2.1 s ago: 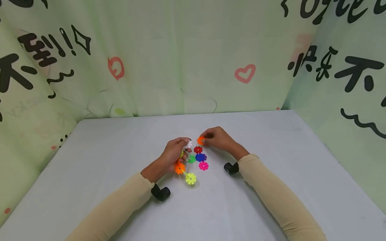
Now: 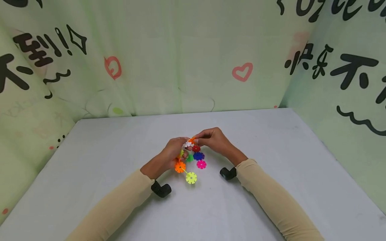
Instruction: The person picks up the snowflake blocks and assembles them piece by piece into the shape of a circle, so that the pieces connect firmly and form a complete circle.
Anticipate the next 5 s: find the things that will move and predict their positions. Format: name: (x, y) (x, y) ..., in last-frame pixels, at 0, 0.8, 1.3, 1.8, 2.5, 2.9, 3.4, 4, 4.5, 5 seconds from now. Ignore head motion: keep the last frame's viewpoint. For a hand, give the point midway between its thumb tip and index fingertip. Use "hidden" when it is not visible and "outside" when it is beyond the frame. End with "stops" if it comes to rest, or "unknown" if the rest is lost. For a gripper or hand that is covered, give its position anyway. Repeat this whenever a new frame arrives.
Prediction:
orange snowflake block: (192, 141) (185, 139) (186, 141) (187, 142) (186, 143) (188, 143) hidden hidden hidden (183, 146)
red snowflake block: (196, 149) (196, 149) (195, 150) (195, 150) (198, 143) (197, 138) (195, 139) (194, 140) (193, 141) (187, 142)
right hand: (199, 140) (202, 144) (200, 149) (200, 149) (204, 141) (203, 136) (201, 136) (200, 138) (201, 138) (204, 151)

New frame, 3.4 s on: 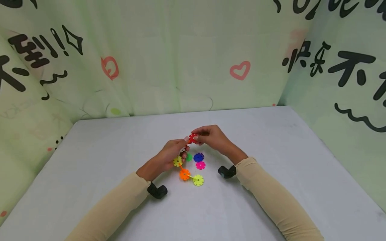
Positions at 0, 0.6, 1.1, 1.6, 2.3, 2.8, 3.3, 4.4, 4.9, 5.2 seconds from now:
chain of snowflake blocks: (180, 167) (180, 167) (180, 167) (176, 168) (176, 170) (176, 171) (176, 172) (177, 171) (176, 172) (173, 172)
red snowflake block: (193, 138) (192, 140) (191, 141) (185, 141) (184, 144) stops
blue snowflake block: (198, 157) (198, 157) (198, 157) (198, 157) (196, 158) (197, 151) (197, 148) (192, 145) stops
right hand: (199, 135) (198, 138) (200, 137) (203, 150) (201, 157) (202, 149) (202, 146) (200, 145) (200, 145) (205, 151)

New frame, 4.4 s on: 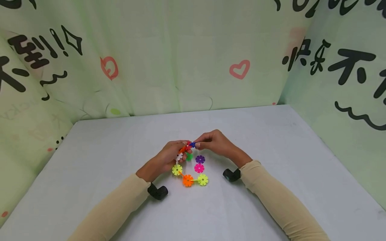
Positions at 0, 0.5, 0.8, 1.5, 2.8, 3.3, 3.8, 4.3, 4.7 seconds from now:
red snowflake block: (188, 146) (186, 147) (185, 146) (182, 151) stops
purple snowflake block: (200, 159) (200, 159) (200, 159) (199, 159) (199, 156) (199, 149) (198, 143) (195, 143) (194, 146)
right hand: (200, 145) (200, 144) (205, 150) (204, 155) (203, 156) (203, 146) (204, 140) (201, 141) (200, 144)

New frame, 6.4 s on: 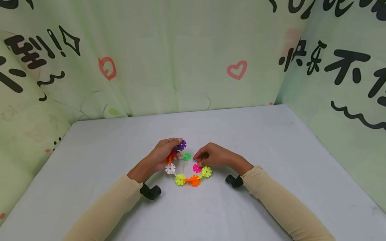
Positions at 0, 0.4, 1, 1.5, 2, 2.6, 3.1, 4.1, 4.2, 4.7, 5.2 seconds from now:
orange snowflake block: (170, 160) (171, 162) (172, 163) (173, 164) (174, 164) (174, 165) (176, 163) (176, 162) (175, 161) (170, 164) (167, 168)
red snowflake block: (172, 156) (173, 158) (175, 160) (175, 160) (176, 160) (176, 160) (178, 159) (178, 158) (178, 157) (172, 158) (165, 161)
purple snowflake block: (182, 145) (183, 147) (184, 149) (184, 149) (185, 149) (185, 149) (186, 147) (187, 146) (186, 146) (181, 146) (172, 149)
pink snowflake block: (197, 168) (197, 168) (198, 163) (196, 153) (194, 147) (192, 148) (192, 147) (191, 145) (190, 145) (187, 144) (178, 145)
right hand: (202, 162) (202, 167) (202, 162) (202, 153) (201, 146) (200, 148) (200, 147) (198, 147) (198, 146) (195, 148) (188, 152)

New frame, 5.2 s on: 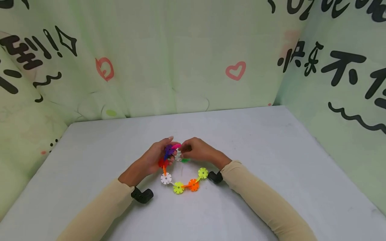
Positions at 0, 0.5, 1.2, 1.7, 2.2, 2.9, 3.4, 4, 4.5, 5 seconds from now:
chain of snowflake blocks: (178, 187) (179, 188) (179, 188) (181, 188) (183, 187) (185, 186) (184, 185) stops
pink snowflake block: (176, 146) (177, 148) (175, 147) (177, 148) (179, 147) (179, 146) (180, 146) (180, 146) (171, 149) (170, 150)
white snowflake block: (178, 156) (178, 158) (181, 153) (187, 143) (184, 145) (184, 145) (185, 144) (185, 145) (177, 144) (176, 146)
right hand: (186, 154) (184, 158) (188, 151) (192, 141) (190, 142) (192, 141) (191, 141) (191, 142) (193, 153) (188, 158)

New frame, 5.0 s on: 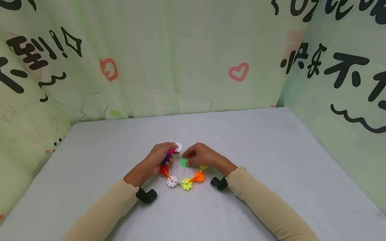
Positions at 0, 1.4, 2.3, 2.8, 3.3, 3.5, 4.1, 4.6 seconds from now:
chain of snowflake blocks: (186, 184) (192, 186) (195, 187) (196, 182) (196, 181) (195, 178) (193, 162) (196, 163)
orange snowflake block: (168, 175) (173, 178) (176, 177) (177, 176) (178, 175) (177, 172) (174, 163) (178, 167)
red snowflake block: (164, 170) (168, 173) (171, 172) (171, 172) (171, 171) (171, 168) (167, 160) (171, 163)
blue snowflake block: (165, 161) (169, 163) (172, 163) (171, 164) (171, 162) (170, 160) (164, 152) (169, 157)
pink snowflake block: (172, 151) (176, 153) (178, 152) (178, 153) (178, 151) (176, 148) (168, 140) (174, 142)
white snowflake block: (178, 147) (181, 150) (183, 149) (183, 148) (183, 146) (181, 143) (171, 134) (177, 138)
green snowflake block: (185, 163) (191, 152) (189, 147) (187, 147) (187, 145) (186, 141) (176, 131) (183, 136)
left hand: (183, 145) (188, 145) (190, 145) (190, 146) (190, 144) (188, 139) (178, 128) (185, 132)
right hand: (190, 160) (196, 149) (197, 147) (195, 148) (195, 146) (195, 140) (201, 138) (198, 135)

